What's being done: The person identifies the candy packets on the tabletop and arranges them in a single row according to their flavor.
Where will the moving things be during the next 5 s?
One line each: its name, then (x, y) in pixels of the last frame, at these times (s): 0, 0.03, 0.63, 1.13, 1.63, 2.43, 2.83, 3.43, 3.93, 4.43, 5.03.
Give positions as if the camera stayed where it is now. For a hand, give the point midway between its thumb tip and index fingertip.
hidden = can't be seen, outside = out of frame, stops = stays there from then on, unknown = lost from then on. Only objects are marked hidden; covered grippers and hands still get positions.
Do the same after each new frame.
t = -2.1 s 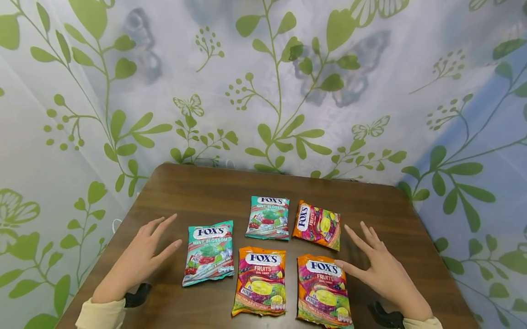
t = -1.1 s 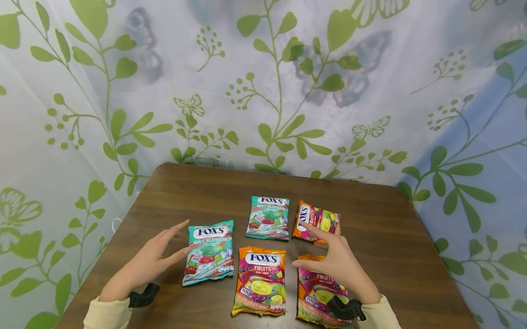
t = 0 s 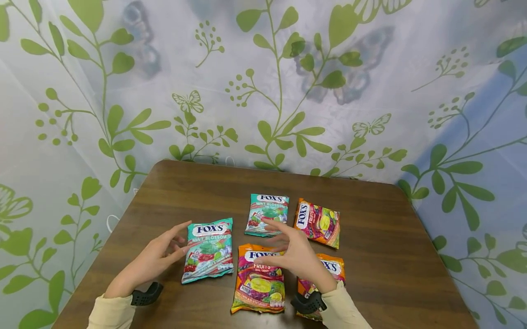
teal Fox's mint candy packet: (208, 250) (208, 250) (208, 250) (208, 250) (209, 251) (209, 250) (209, 248) (205, 239) (195, 219) (188, 210) (182, 198)
left hand: (193, 237) (193, 237) (194, 241) (197, 241) (199, 242) (200, 244) (201, 244) (197, 235) (186, 213) (181, 204) (175, 191)
right hand: (263, 238) (261, 238) (240, 241) (235, 240) (232, 240) (227, 246) (225, 244) (221, 235) (211, 215) (205, 207) (199, 197)

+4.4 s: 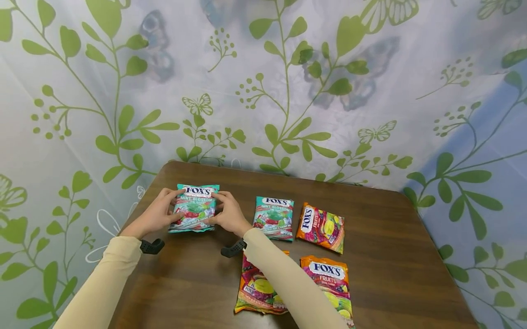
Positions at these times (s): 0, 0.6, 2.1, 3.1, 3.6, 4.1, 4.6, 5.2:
teal Fox's mint candy packet: (195, 208) (189, 197) (188, 192) stops
left hand: (188, 203) (183, 190) (178, 191) (208, 187) (221, 193) (232, 200) (243, 210) (253, 214)
right hand: (211, 207) (206, 197) (203, 192) (203, 209) (219, 220) (235, 225) (257, 227) (276, 223)

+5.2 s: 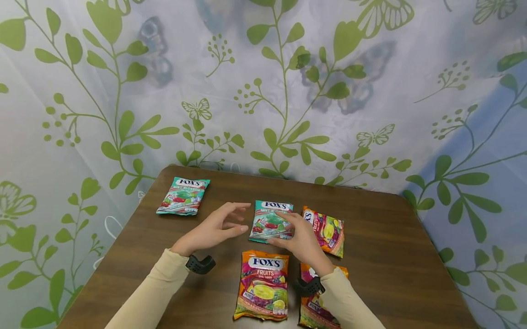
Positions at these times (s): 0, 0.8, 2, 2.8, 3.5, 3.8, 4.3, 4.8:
teal Fox's mint candy packet: (271, 221) (271, 221) (272, 221) (272, 221) (267, 222) (264, 219) (255, 213) (243, 203)
left hand: (251, 217) (257, 218) (263, 220) (267, 223) (261, 223) (256, 220) (249, 213) (236, 203)
right hand: (275, 226) (285, 220) (283, 221) (284, 222) (279, 222) (274, 220) (267, 213) (256, 205)

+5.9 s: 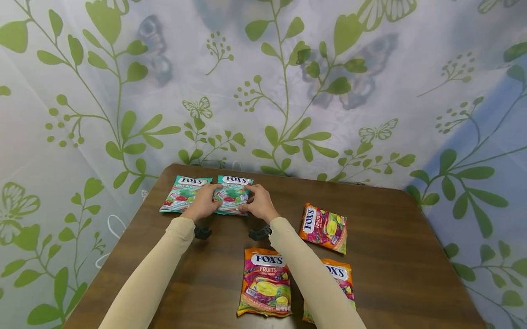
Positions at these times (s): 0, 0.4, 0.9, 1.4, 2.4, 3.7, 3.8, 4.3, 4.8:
left hand: (226, 194) (225, 195) (225, 195) (224, 196) (227, 194) (283, 198) (289, 200) (307, 213) (316, 223)
right hand: (245, 197) (244, 197) (244, 197) (245, 198) (250, 199) (316, 210) (324, 213) (347, 226) (348, 233)

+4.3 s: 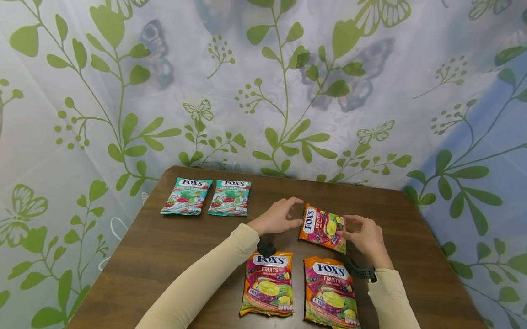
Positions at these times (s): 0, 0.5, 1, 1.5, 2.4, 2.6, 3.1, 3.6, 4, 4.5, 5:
orange Fox's fruits candy packet: (323, 228) (324, 228) (324, 228) (324, 228) (323, 227) (323, 227) (322, 228) (317, 228) (309, 223) (293, 214) (283, 205)
left hand: (307, 213) (316, 223) (316, 224) (316, 225) (316, 223) (316, 223) (315, 222) (310, 219) (304, 212) (291, 202) (284, 194)
right hand: (346, 225) (348, 232) (344, 232) (342, 231) (342, 229) (342, 229) (339, 230) (332, 230) (323, 229) (305, 223) (291, 215)

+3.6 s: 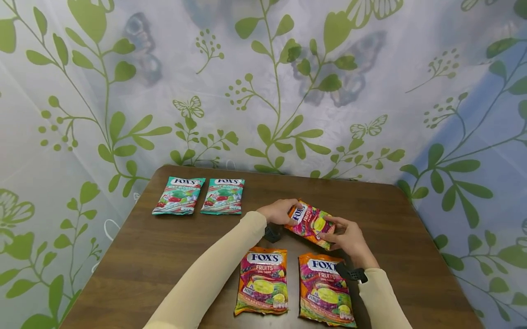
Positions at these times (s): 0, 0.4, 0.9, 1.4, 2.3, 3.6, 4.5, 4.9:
orange Fox's fruits candy packet: (311, 225) (303, 220) (287, 212) (277, 203) (268, 197) stops
left hand: (304, 216) (298, 209) (285, 200) (277, 192) (270, 183) (269, 185) (280, 189) (275, 203)
right hand: (326, 227) (317, 225) (299, 220) (285, 213) (268, 204) (266, 209) (278, 212) (283, 220)

